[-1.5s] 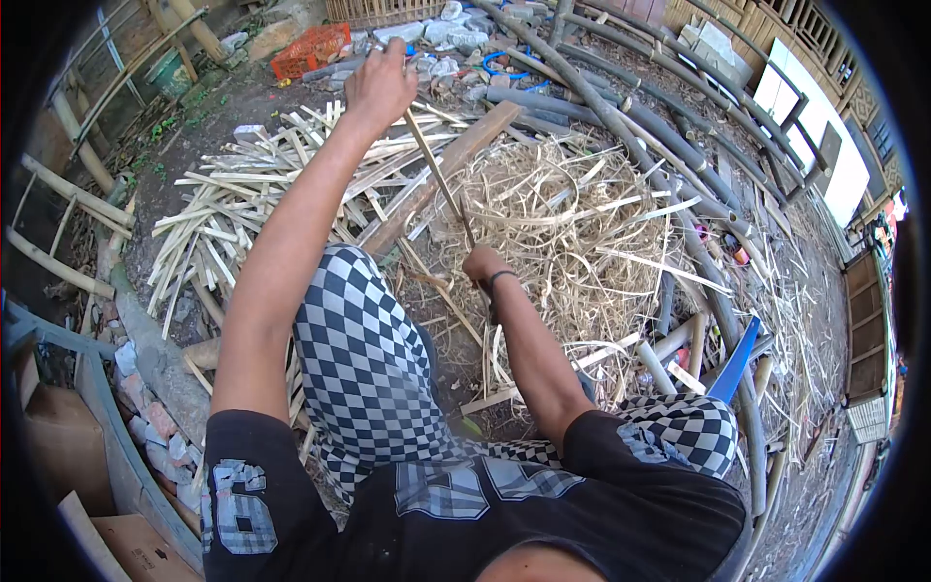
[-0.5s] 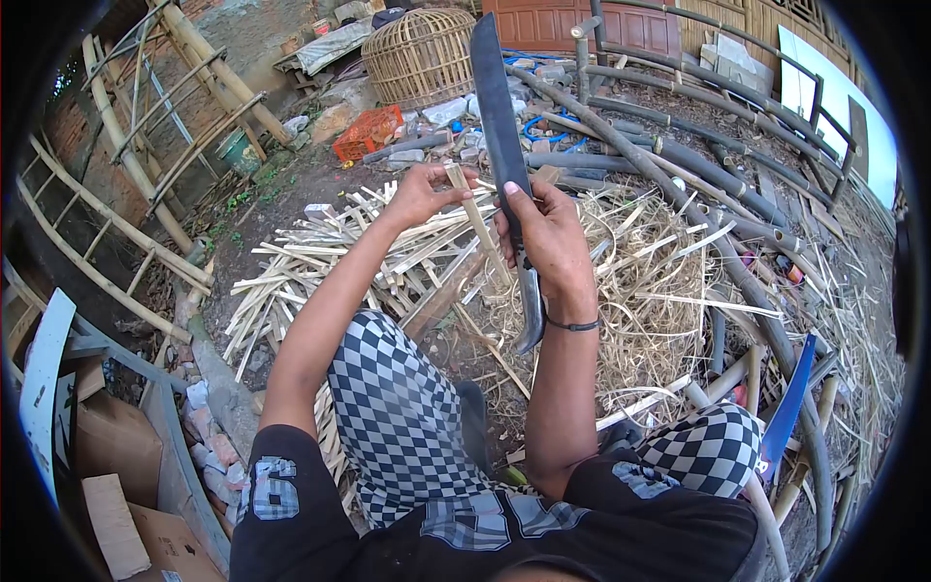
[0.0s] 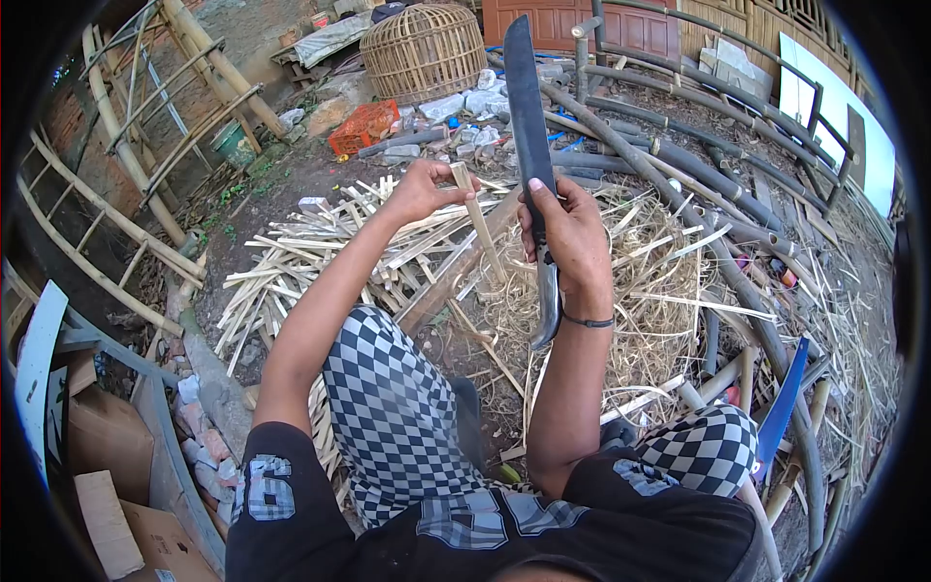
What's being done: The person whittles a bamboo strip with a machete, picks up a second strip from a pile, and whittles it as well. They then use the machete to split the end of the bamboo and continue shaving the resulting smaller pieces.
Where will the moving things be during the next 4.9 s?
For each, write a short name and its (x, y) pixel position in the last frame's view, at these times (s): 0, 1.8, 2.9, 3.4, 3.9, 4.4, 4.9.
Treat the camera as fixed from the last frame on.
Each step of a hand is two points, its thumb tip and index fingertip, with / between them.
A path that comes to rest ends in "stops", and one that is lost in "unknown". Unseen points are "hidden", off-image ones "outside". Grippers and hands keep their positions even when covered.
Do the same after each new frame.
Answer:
machete: (537, 178) (525, 183) (523, 186) stops
left hand: (473, 192)/(475, 183) (469, 174)/(461, 178) (468, 170)/(468, 162) (454, 163)/(454, 157) (445, 162)/(455, 144) (462, 168)/(465, 151) (491, 186)/(489, 181)
right hand: (532, 176)/(524, 193) (520, 179)/(513, 201) (518, 183)/(511, 204) (520, 181)/(513, 203) (519, 182)/(512, 202) (517, 182)/(512, 202) (513, 193)/(501, 193)

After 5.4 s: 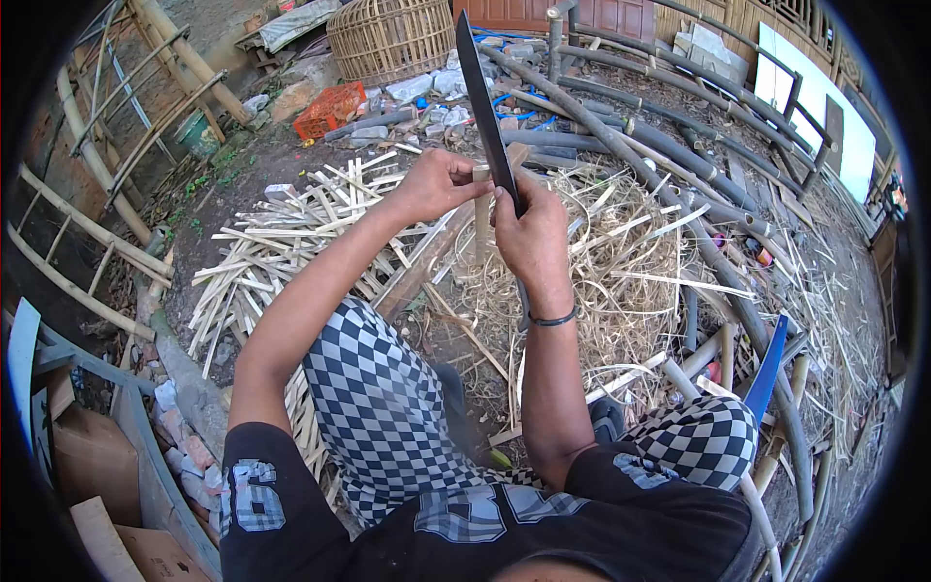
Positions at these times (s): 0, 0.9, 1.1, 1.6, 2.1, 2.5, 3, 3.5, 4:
machete: (502, 172) (507, 165) (521, 172) (509, 163) (503, 163) (505, 160) (506, 163) (489, 170) (493, 174)
bamboo strip: (482, 218) (475, 210) (460, 201) (472, 207) (477, 203) (488, 202) (491, 212) (472, 196) (475, 196)
left hand: (488, 183)/(468, 188) (484, 173)/(472, 176) (454, 143)/(453, 134) (474, 164)/(472, 158) (465, 147)/(460, 132) (490, 169)/(479, 126) (491, 177)/(480, 128) (487, 201)/(483, 194) (488, 199)/(481, 190)
right hand: (499, 189)/(499, 177) (500, 180)/(495, 173) (514, 177)/(503, 183) (501, 179)/(500, 170) (501, 179)/(499, 169) (506, 177)/(503, 165) (506, 181)/(505, 165) (493, 188)/(492, 175) (497, 187)/(492, 170)

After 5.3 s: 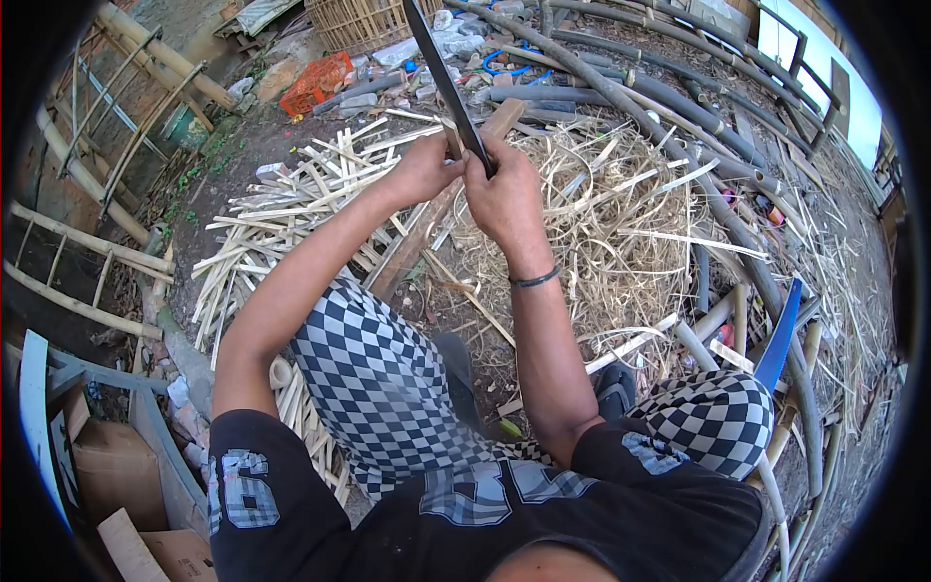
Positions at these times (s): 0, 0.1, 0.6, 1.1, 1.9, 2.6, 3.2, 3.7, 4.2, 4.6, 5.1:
bamboo strip: (457, 153) (457, 152) (459, 168) (459, 168) (461, 169) (461, 171) (462, 170) (461, 172) (462, 163) stops
left hand: (469, 161)/(463, 148) (471, 167)/(464, 147) (459, 124)/(463, 134) (438, 105)/(455, 114) (450, 101)/(477, 105) (444, 106)/(474, 111) (445, 108)/(473, 113) (448, 111)/(465, 103) (452, 115)/(462, 101) (454, 109)/(458, 93) (448, 106)/(452, 90)
right hand: (471, 149)/(471, 136) (469, 149)/(470, 135) (461, 147)/(451, 145) (466, 156)/(462, 145) (492, 162)/(477, 114) (481, 152)/(465, 113) (481, 154)/(470, 126) (479, 160)/(466, 123) (476, 154)/(474, 115) (471, 143)/(477, 134) (469, 156)/(472, 143)

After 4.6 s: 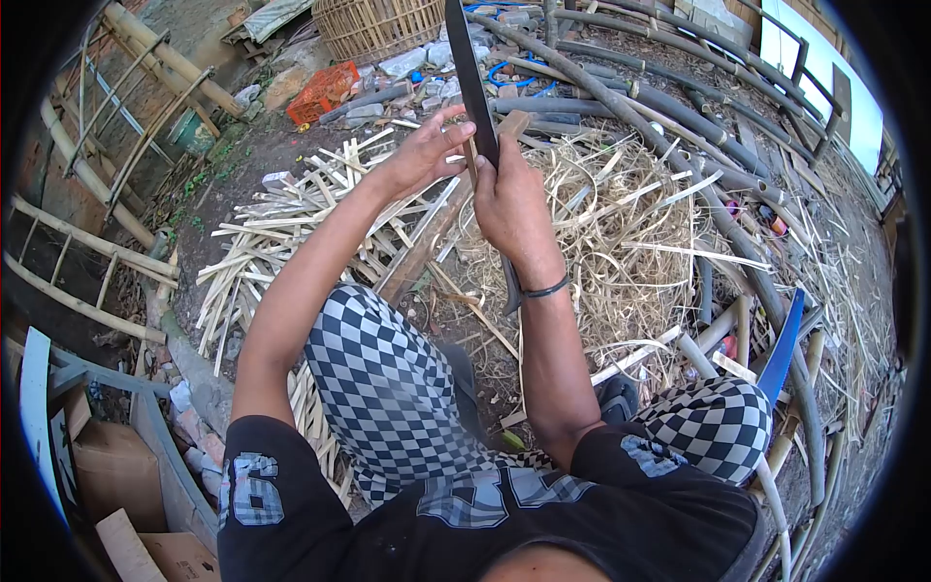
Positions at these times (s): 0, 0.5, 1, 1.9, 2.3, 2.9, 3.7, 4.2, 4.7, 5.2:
machete: (486, 141) (486, 150) (474, 159) (462, 146) (466, 153) (459, 155) (463, 166) (492, 278) (506, 225) (502, 150)
bamboo strip: (473, 169) (474, 169) (462, 163) (452, 155) (455, 156) (448, 154) (449, 153) (447, 165) (441, 169) (455, 176)
left hand: (468, 123)/(470, 108) (462, 120)/(464, 104) (447, 113)/(444, 94) (439, 107)/(432, 101) (453, 120)/(435, 107) (441, 118)/(422, 107) (440, 113)/(420, 100) (427, 111)/(421, 97) (410, 106)/(411, 93) (448, 136)/(449, 131)
right hand: (485, 156)/(490, 148) (482, 169)/(485, 157) (471, 174)/(474, 158) (462, 159)/(467, 149) (465, 164)/(470, 154) (458, 170)/(464, 163) (464, 185)/(466, 167) (490, 289)/(496, 281) (500, 224)/(501, 226) (495, 161)/(496, 160)

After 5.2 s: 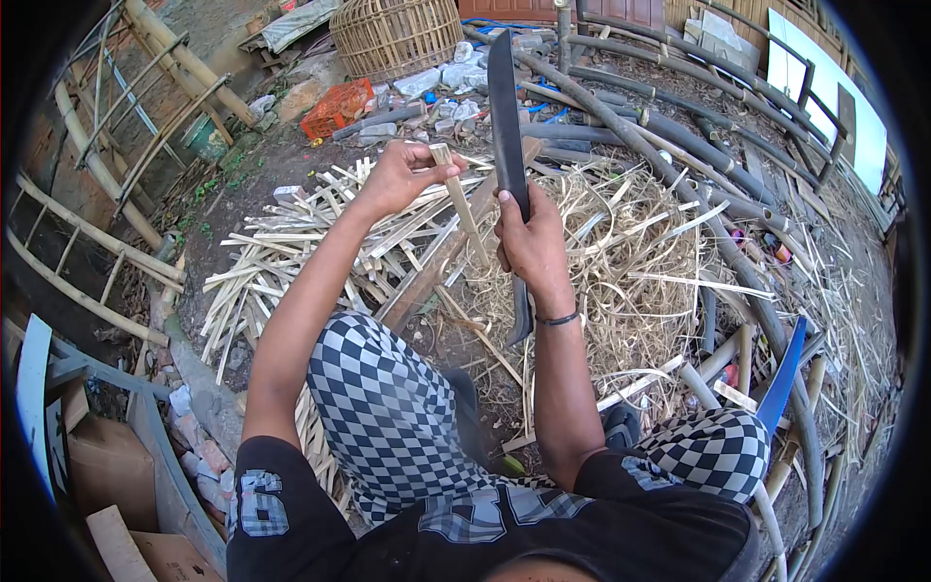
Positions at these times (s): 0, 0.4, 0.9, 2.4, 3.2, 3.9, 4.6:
machete: (512, 183) (498, 178) (504, 179) (499, 184) (502, 184) (499, 185) (490, 173)
bamboo strip: (464, 208) (471, 221) (479, 226) (488, 207) (491, 206) (489, 205) (482, 193)
left hand: (458, 168)/(459, 161) (464, 189)/(467, 180) (471, 207)/(477, 187) (493, 206)/(489, 187) (495, 207)/(498, 183) (494, 206)/(496, 181) (486, 199)/(489, 171)
right hand: (504, 195)/(506, 193) (491, 195)/(488, 181) (496, 198)/(492, 181) (503, 201)/(499, 177) (504, 201)/(501, 178) (500, 199)/(500, 175) (495, 195)/(495, 182)

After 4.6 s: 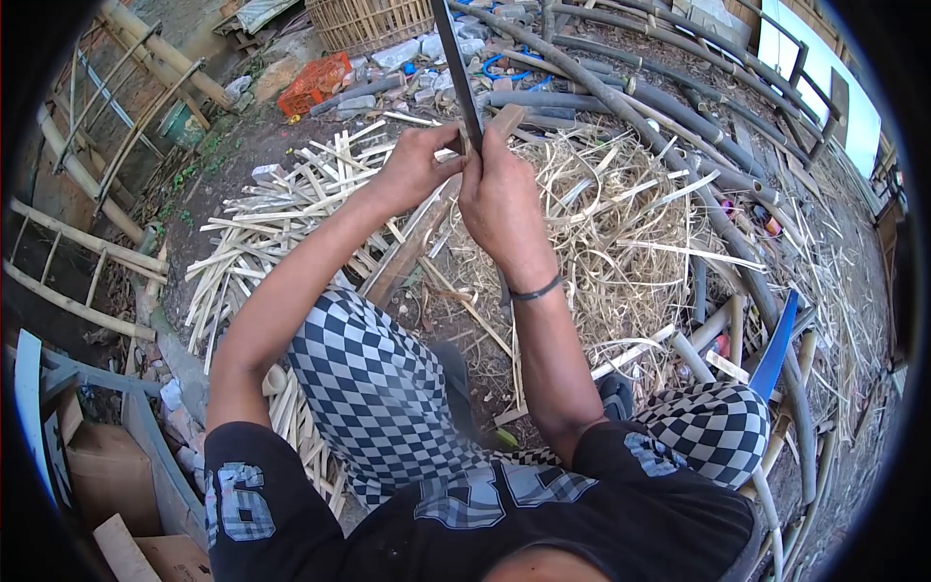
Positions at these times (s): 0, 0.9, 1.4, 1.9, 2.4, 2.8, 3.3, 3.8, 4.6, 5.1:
machete: (474, 134) (479, 142) (477, 137) (477, 138) (475, 142) (472, 135) (466, 131) (449, 115) (430, 127) (436, 126)
bamboo strip: (465, 157) (465, 166) (464, 168) (459, 177) (458, 175) (437, 183) (429, 186) (432, 181) stops
left hand: (469, 162)/(472, 134) (465, 164)/(465, 148) (467, 151)/(465, 134) (464, 153)/(458, 137) (449, 121)/(440, 93) (444, 113)/(436, 99) (435, 111)/(429, 100) (422, 120)/(418, 112) (403, 111)/(397, 107) (410, 109)/(399, 104)
right hand: (480, 157)/(479, 144) (478, 147)/(473, 138) (477, 150)/(467, 114) (476, 151)/(482, 107) (472, 154)/(466, 118) (471, 152)/(461, 108) (454, 134)/(455, 124) (449, 113)/(455, 98) (437, 143)/(442, 123) (433, 134)/(440, 124)

